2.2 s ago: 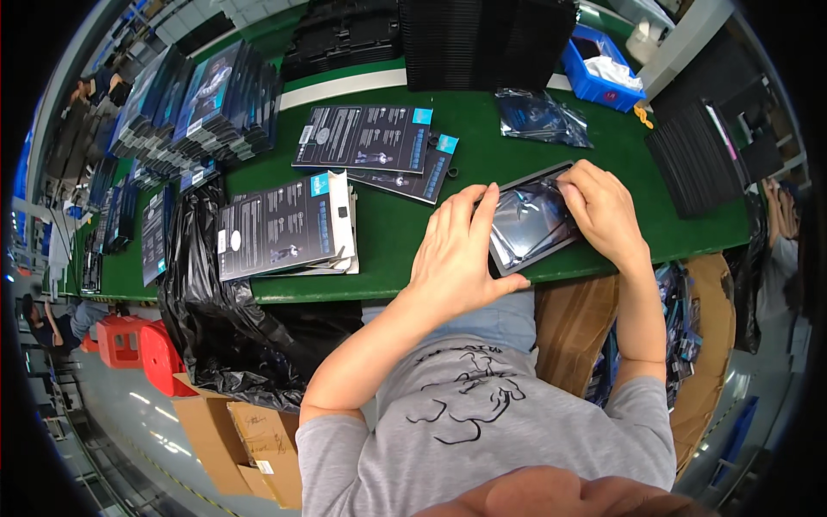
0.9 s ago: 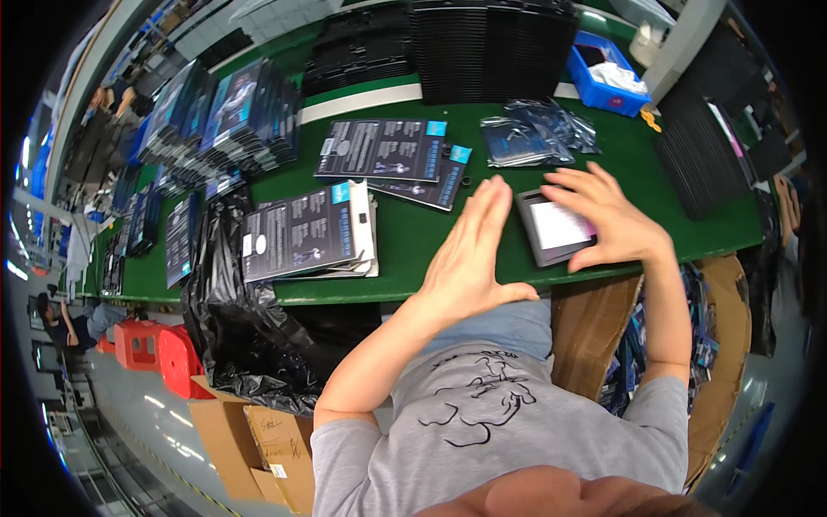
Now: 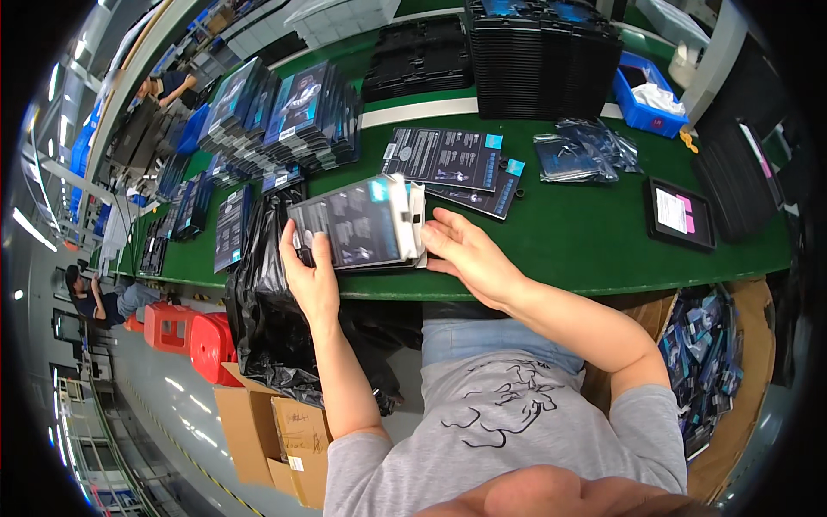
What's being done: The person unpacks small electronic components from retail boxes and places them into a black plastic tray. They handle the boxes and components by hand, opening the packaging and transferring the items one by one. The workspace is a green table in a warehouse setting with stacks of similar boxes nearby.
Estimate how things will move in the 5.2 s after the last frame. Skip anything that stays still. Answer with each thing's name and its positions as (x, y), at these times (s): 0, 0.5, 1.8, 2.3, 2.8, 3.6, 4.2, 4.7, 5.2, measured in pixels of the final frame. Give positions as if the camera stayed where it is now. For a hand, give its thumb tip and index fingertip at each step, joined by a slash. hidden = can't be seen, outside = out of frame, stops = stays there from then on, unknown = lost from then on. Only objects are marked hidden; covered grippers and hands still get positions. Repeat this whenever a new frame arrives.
stack of opened retail boxes: (355, 225) (440, 214) hidden hidden hidden hidden hidden hidden hidden
dark retail box with blue corner: (442, 158) (442, 158) (454, 147) (463, 168) (455, 184) (456, 205) (460, 193) (461, 206) (458, 180)
left hand: (318, 235)/(294, 224) (388, 266)/(329, 208) (462, 202)/(449, 100) (467, 234)/(475, 130) (459, 246)/(473, 143) (453, 267)/(494, 149) (467, 260)/(492, 128) (455, 275)/(500, 144) (475, 246)/(482, 118)
right hand: (421, 228)/(434, 211) (488, 246)/(492, 196) (504, 155)/(497, 121) (502, 181)/(504, 156) (498, 203)/(492, 174) (489, 222)/(487, 212) (496, 206)/(487, 193) (494, 218)/(496, 214) (495, 193)/(489, 172)

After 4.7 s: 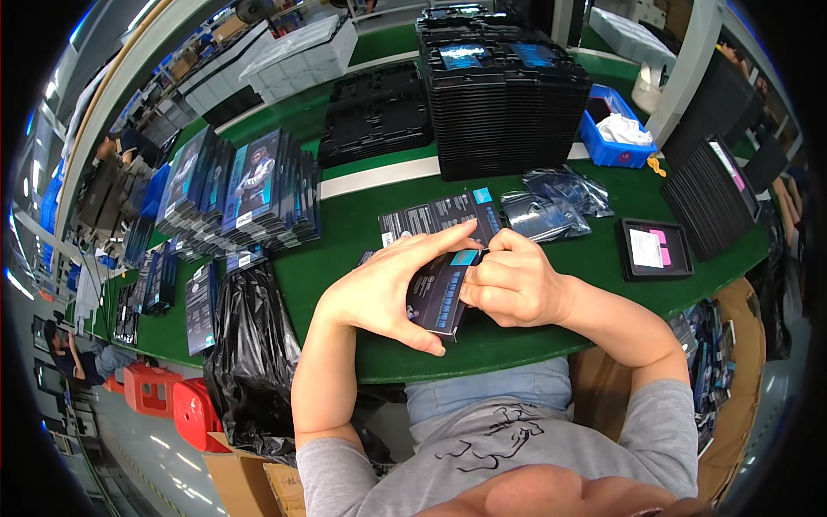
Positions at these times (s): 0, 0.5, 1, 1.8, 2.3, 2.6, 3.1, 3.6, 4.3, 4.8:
dark retail box with blue corner: (433, 290) (429, 263) (436, 277) (425, 288) (418, 280) (419, 283) (424, 276) (433, 287) (392, 250) (400, 253)
left hand: (434, 359)/(468, 219) (452, 328)/(448, 193) (449, 344)/(457, 198) (430, 355)/(451, 203) (430, 347)/(435, 187) (429, 357)/(440, 192) (437, 347)/(444, 192) (440, 352)/(468, 215) (440, 281)/(453, 194) (451, 289)/(472, 211)
right hand: (468, 297)/(470, 295) (467, 269)/(460, 253) (478, 299)/(460, 294) (466, 287)/(441, 276) (465, 271)/(455, 262) (467, 279)/(457, 272) (465, 279)/(477, 280) (473, 297)/(475, 292) (465, 244)/(477, 236) (467, 242)/(479, 238)

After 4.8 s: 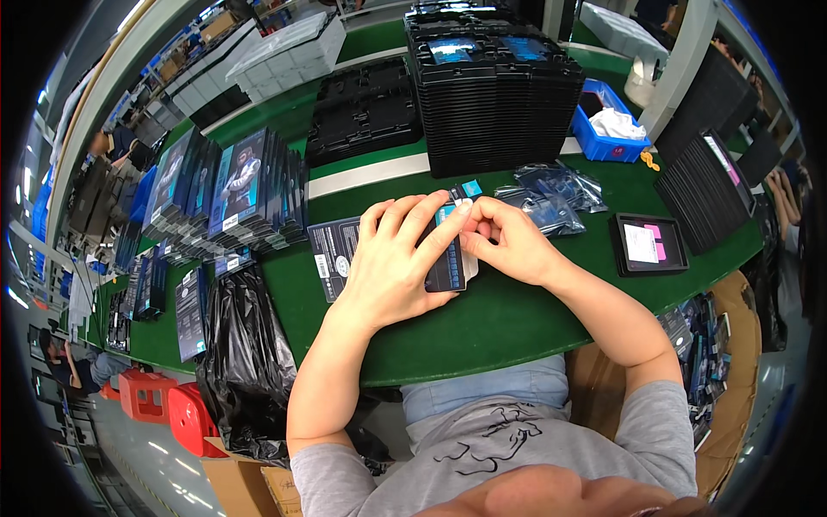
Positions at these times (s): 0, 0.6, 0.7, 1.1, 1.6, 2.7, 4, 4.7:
dark retail box with blue corner: (390, 253) (401, 275) (388, 272) (350, 267) (312, 259) (302, 278) stops
dark retail box with blue corner: (463, 191) (463, 191) (463, 191) (463, 191) (463, 191) (427, 202) (447, 229) (437, 230)
black plastic tray with cards: hidden (492, 275) (498, 271) (531, 269) (532, 285) (532, 285) (647, 239) (653, 239)
component in antistatic bag: hidden hidden (484, 273) (520, 272) (526, 284) (528, 200) stops
left hand: (443, 288)/(463, 208) (450, 320)/(483, 237) (443, 317)/(471, 230) (382, 303)/(384, 216) (334, 296)/(325, 214) (434, 251)/(399, 173) (443, 277)/(427, 191) (436, 282)/(439, 192)
right hand: (459, 241)/(471, 235) (515, 264)/(510, 234) (546, 259)/(537, 228) (585, 248)/(570, 225) (547, 279)/(559, 224) (545, 259)/(547, 230) (644, 265)/(650, 247) (485, 226)/(479, 185)

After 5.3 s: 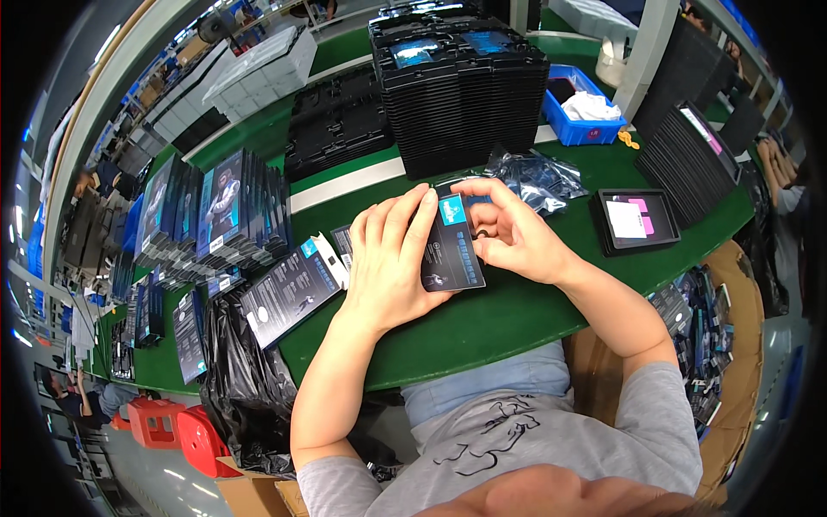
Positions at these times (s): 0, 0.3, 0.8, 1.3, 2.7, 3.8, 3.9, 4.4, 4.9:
dark retail box with blue corner: (420, 248) (420, 258) (418, 262) (422, 287) (406, 332) (411, 350) stops
left hand: (452, 279)/(437, 190) (450, 283)/(447, 201) (459, 296)/(445, 195) (445, 334)/(442, 219) (415, 394)/(431, 279) (421, 412)/(441, 290) (418, 413)/(440, 292) (416, 416)/(441, 284) (426, 402)/(436, 288)
right hand: (475, 249)/(451, 191) (471, 243)/(453, 214) (463, 256)/(465, 244) (476, 293)/(469, 284) (445, 338)/(445, 329) (452, 361)/(455, 353) (452, 362)/(456, 353) (451, 353)/(449, 346) (456, 352)/(459, 347)

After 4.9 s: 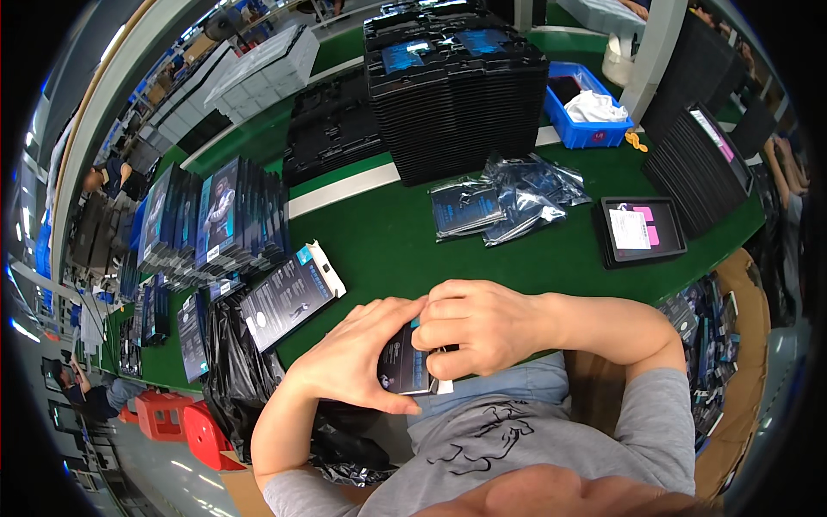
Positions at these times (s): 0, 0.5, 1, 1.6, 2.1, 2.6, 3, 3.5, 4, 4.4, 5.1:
dark retail box with blue corner: (289, 296) (289, 296) (289, 296) (289, 296) (316, 288) (345, 280) (370, 273) (783, 272) hidden hidden hidden
dark retail box with blue corner: (401, 357) (363, 302) (364, 310) (314, 361) (295, 296) (303, 288) (378, 251) (780, 237) hidden hidden hidden
black plastic tray with cards: hidden hidden hidden (416, 309) (413, 326) (413, 326) (413, 326) (413, 326) (431, 321) (641, 231) (643, 227)
component in antistatic bag: hidden hidden hidden (417, 318) (438, 304) (469, 196) (447, 215) stops
left hand: (412, 412)/(425, 299) (397, 333)/(368, 245) (415, 326)/(392, 260) (360, 394)/(329, 313) (330, 328)/(290, 252) (329, 319)/(300, 242) (414, 286)/(422, 199) (383, 224)/(374, 207) (363, 211)/(358, 206) (373, 219)/(367, 214) (384, 231)/(377, 221)
right hand: (441, 366)/(443, 362) (444, 312)/(423, 305) (426, 304)/(430, 288) (470, 276)/(460, 247) (460, 282)/(472, 260) (497, 162)/(497, 160) (434, 289)/(432, 198) (729, 307)/(721, 163) (488, 326)/(483, 318) (664, 258)/(663, 247) (670, 245)/(669, 237)

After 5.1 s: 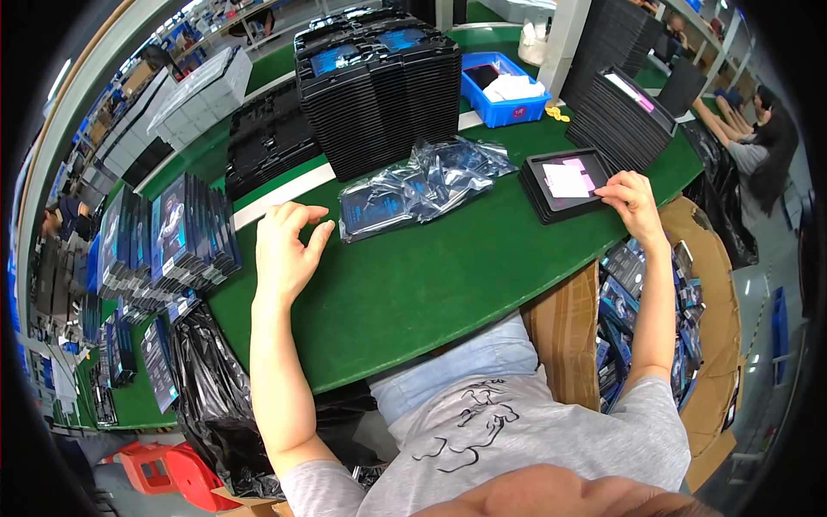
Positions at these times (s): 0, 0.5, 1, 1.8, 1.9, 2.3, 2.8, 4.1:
black plastic tray with cards: hidden (566, 201) (563, 200) (575, 199) (597, 181) hidden hidden hidden
black plastic tray with cards: (566, 213) (568, 194) (564, 194) (577, 191) (600, 173) hidden hidden hidden
black plastic tray with cards: (570, 180) (575, 172) (572, 173) (587, 168) (609, 149) (653, 81) (649, 80) (639, 82)
left hand: (325, 225)/(318, 216) (331, 232)/(322, 219) (342, 243)/(335, 225) (342, 248)/(337, 227) (343, 249)/(338, 228) (347, 250)/(340, 227) (349, 256)/(341, 231) (351, 258)/(343, 230)
right hand: (605, 199)/(602, 192) (591, 214)/(606, 163) (587, 223)/(589, 173) (607, 226)/(625, 152) (631, 211)/(649, 132) (666, 120)/(677, 79) (662, 127)/(668, 79) (648, 132)/(660, 84)

